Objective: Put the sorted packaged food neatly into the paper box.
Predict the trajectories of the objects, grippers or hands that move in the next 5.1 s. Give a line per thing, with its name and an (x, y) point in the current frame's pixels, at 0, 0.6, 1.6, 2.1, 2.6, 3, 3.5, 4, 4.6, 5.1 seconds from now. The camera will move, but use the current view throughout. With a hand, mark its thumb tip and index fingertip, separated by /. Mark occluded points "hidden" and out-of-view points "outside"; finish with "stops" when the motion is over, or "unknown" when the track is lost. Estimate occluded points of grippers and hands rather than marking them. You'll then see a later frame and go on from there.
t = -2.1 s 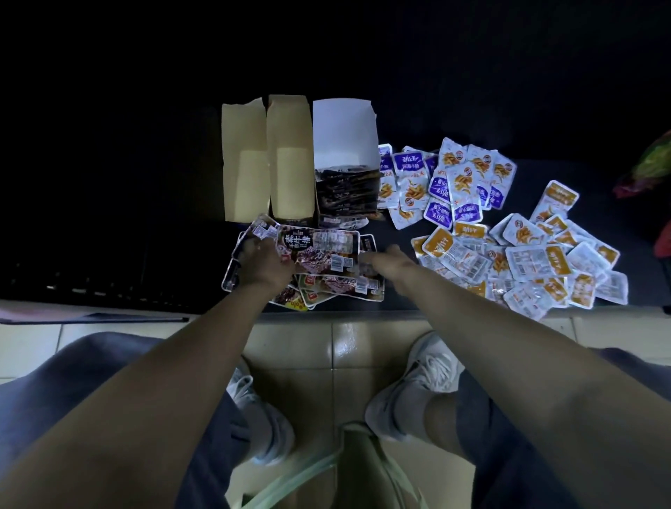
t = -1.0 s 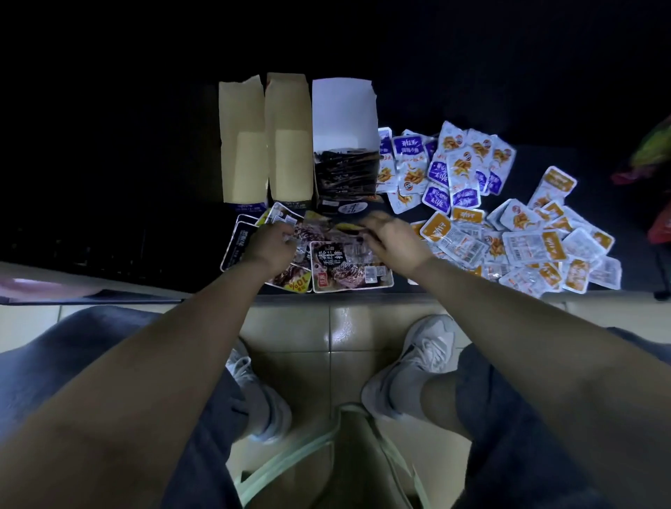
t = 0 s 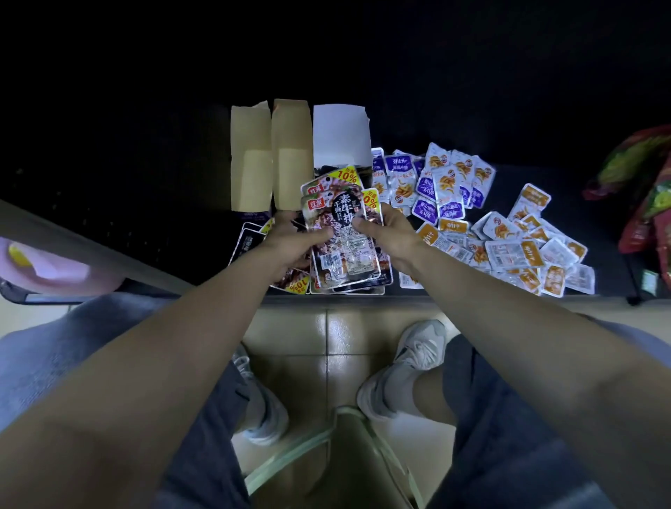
stack of dark snack packets: (341, 233) (347, 235) (353, 232) (389, 82) (345, 153) (347, 166) (341, 164) hidden hidden hidden
dark snack packet: (345, 247) (345, 247) (345, 247) (345, 247) (345, 247) (345, 247) (347, 260) (344, 254) (362, 241) (388, 219)
dark snack packet: hidden hidden hidden (305, 239) (305, 239) (305, 239) (303, 241) (303, 243) (305, 240) (335, 233)
left hand: (333, 230)/(304, 217) (323, 243)/(330, 230) (338, 242)/(342, 216) (326, 159)/(321, 133) (334, 164)/(323, 132) (338, 171)/(332, 154) (291, 252)/(283, 237) (274, 241)/(268, 246) (285, 245)/(283, 209) (323, 231)/(325, 224)
right hand: (349, 219)/(353, 214) (348, 218)/(350, 214) (350, 246)/(351, 227) (379, 118)/(392, 102) (362, 160)/(362, 150) (364, 168)/(365, 159) (358, 258)/(357, 246) (346, 265)/(355, 244) (357, 229)/(379, 224) (381, 204)/(376, 215)

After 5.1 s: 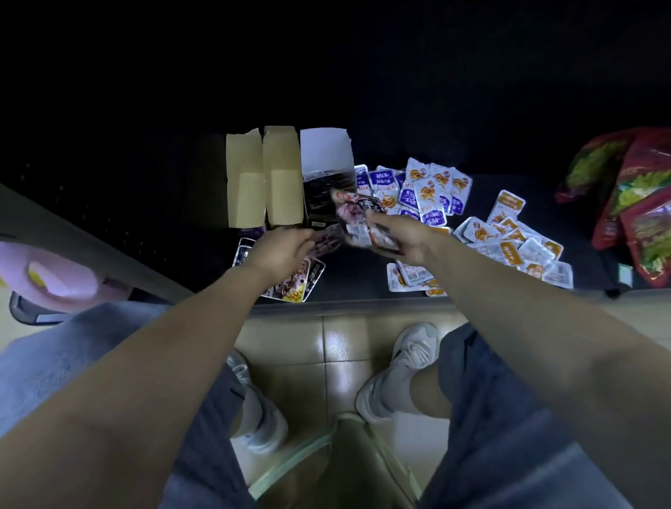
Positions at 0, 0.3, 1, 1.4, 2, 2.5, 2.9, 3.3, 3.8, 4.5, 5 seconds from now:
dark snack packet: (364, 220) (366, 221) (359, 236) (339, 236) (342, 226) (351, 118) (330, 162) (329, 175) (325, 162) hidden hidden
dark snack packet: (323, 240) (308, 232) (329, 231) (317, 226) (338, 226) (347, 114) (330, 160) (329, 172) (325, 159) hidden hidden
small stack of dark snack packets: (285, 280) (285, 280) (285, 280) (285, 280) (285, 280) (285, 280) (285, 280) (285, 280) (278, 272) (324, 265) (342, 259)
left hand: (312, 238)/(314, 233) (299, 235)/(298, 210) (327, 240)/(312, 211) (344, 220)/(310, 205) (326, 227)/(329, 226) (312, 181)/(300, 153) (312, 176)/(308, 160) (312, 182)/(309, 173) (270, 271)/(255, 256) (292, 264)/(285, 251) (294, 250)/(302, 243)
right hand: (362, 212)/(359, 223) (363, 217)/(363, 223) (348, 228)/(358, 227) (341, 245)/(336, 222) (352, 227)/(359, 220) (362, 122)/(361, 115) (349, 159)/(341, 156) (353, 171)/(351, 163) (308, 265)/(318, 255) (340, 256)/(343, 253) (363, 248)/(368, 240)

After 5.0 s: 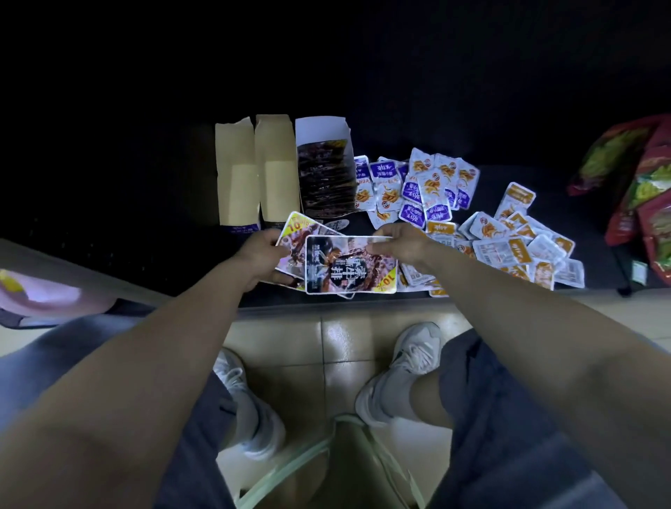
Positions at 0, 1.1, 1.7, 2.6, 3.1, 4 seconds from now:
small stack of dark snack packets: (341, 261) (337, 264) (338, 240) (334, 119) (325, 149) (324, 145)
left hand: (288, 251)/(298, 243) (324, 260)/(320, 237) (327, 242)/(331, 216) (313, 160)/(291, 124) (316, 158)/(305, 137) (274, 266)/(261, 252)
right hand: (363, 248)/(368, 238) (351, 241)/(359, 222) (352, 245)/(363, 244) (351, 126)/(345, 122) (345, 144)/(346, 141) (319, 266)/(333, 254)

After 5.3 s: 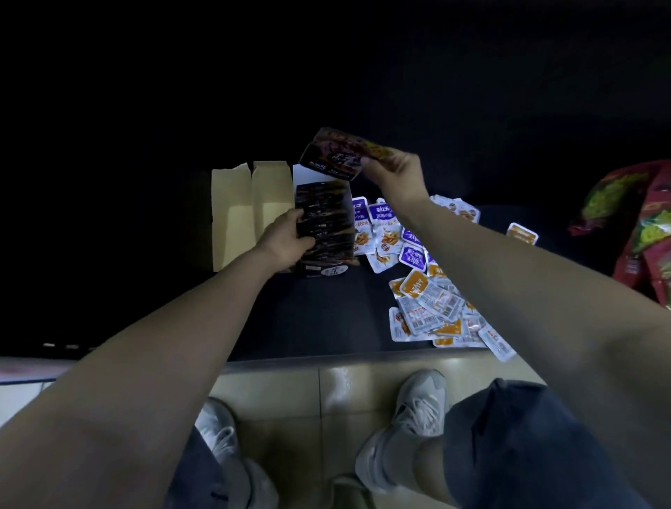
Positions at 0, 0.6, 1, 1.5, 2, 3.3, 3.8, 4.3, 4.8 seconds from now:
dark snack packet: (344, 155) (321, 187) (321, 193) hidden hidden hidden hidden hidden hidden
bunch of orange and white snack sachets: hidden hidden hidden hidden (426, 300) (396, 291) (372, 309) (358, 308) (370, 311)
left hand: (313, 233)/(303, 205) (313, 236)/(305, 207) (322, 250)/(308, 218) (321, 229)/(321, 214) (403, 299)/(407, 290) (397, 291)/(399, 290) (365, 301)/(371, 299) (350, 302)/(354, 296) (353, 302)/(359, 300)
right hand: (364, 164)/(359, 159) (339, 188)/(344, 174) (337, 223)/(345, 185) (359, 214)/(362, 188) (446, 296)/(446, 283) (414, 309)/(402, 297) (411, 325)/(435, 302) (420, 304)/(410, 300) (382, 312)/(384, 312)

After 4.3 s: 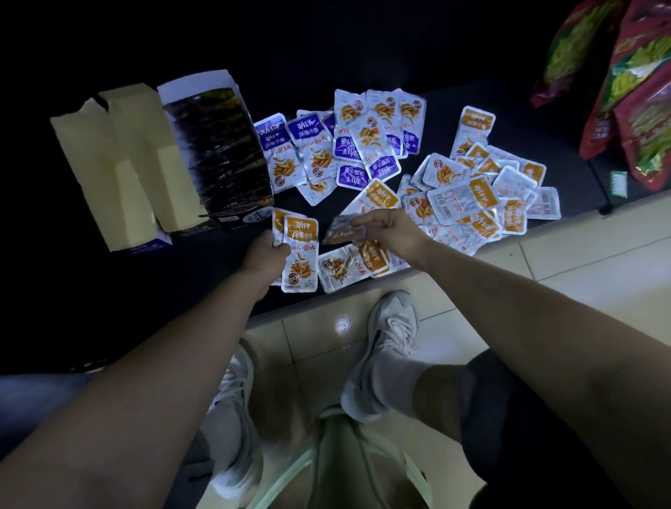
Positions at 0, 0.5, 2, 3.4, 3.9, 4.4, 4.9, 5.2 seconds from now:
bunch of orange and white snack sachets: (298, 251) (307, 253) (306, 265) (282, 278) (229, 264) (227, 273) (271, 250) (285, 245)
brown paper box with olive front: (158, 161) (158, 161) (158, 161) (158, 161) (158, 161) (158, 161) (163, 163) (170, 191)
left hand: (285, 247)/(292, 239) (285, 248)/(293, 244) (310, 252)/(301, 250) (270, 283)/(271, 270) (228, 286)/(231, 266) (221, 290)/(236, 272) (217, 256)/(205, 225) (206, 273)/(218, 256)
right hand: (364, 231)/(352, 229) (321, 250)/(325, 249) (327, 253)/(318, 240) (313, 286)/(303, 260) (241, 242)/(251, 251) (205, 270)/(205, 265) (255, 257)/(250, 239) (268, 248)/(266, 232)

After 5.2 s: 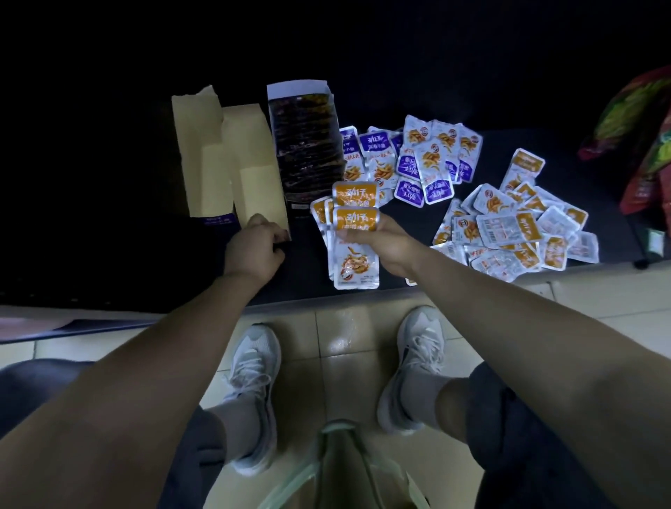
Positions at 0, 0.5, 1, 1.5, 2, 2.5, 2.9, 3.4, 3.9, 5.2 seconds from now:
bunch of orange and white snack sachets: (351, 236) (338, 266) (333, 271) (355, 224) (353, 236) (350, 253) (331, 242) (325, 237) (324, 238) (312, 239)
brown paper box with olive front: (257, 173) (271, 253) (278, 258) (326, 319) (341, 294) (355, 286) (341, 274) (335, 271) (334, 272) (307, 258)
left hand: (274, 250)/(285, 237) (294, 318)/(304, 319) (265, 285)/(258, 279) (302, 308)/(297, 323) (323, 271)/(318, 281) (342, 278)/(331, 228) (330, 263)/(311, 214) (312, 244)/(295, 219) (320, 256)/(302, 217) (429, 275)/(428, 249)
right hand: (337, 236)/(337, 222) (321, 268)/(321, 259) (317, 275)/(316, 264) (343, 227)/(348, 212) (348, 231)/(366, 234) (364, 252)/(370, 219) (356, 241)/(352, 220) (341, 232)/(348, 215) (337, 235)/(331, 189) (489, 263)/(526, 250)

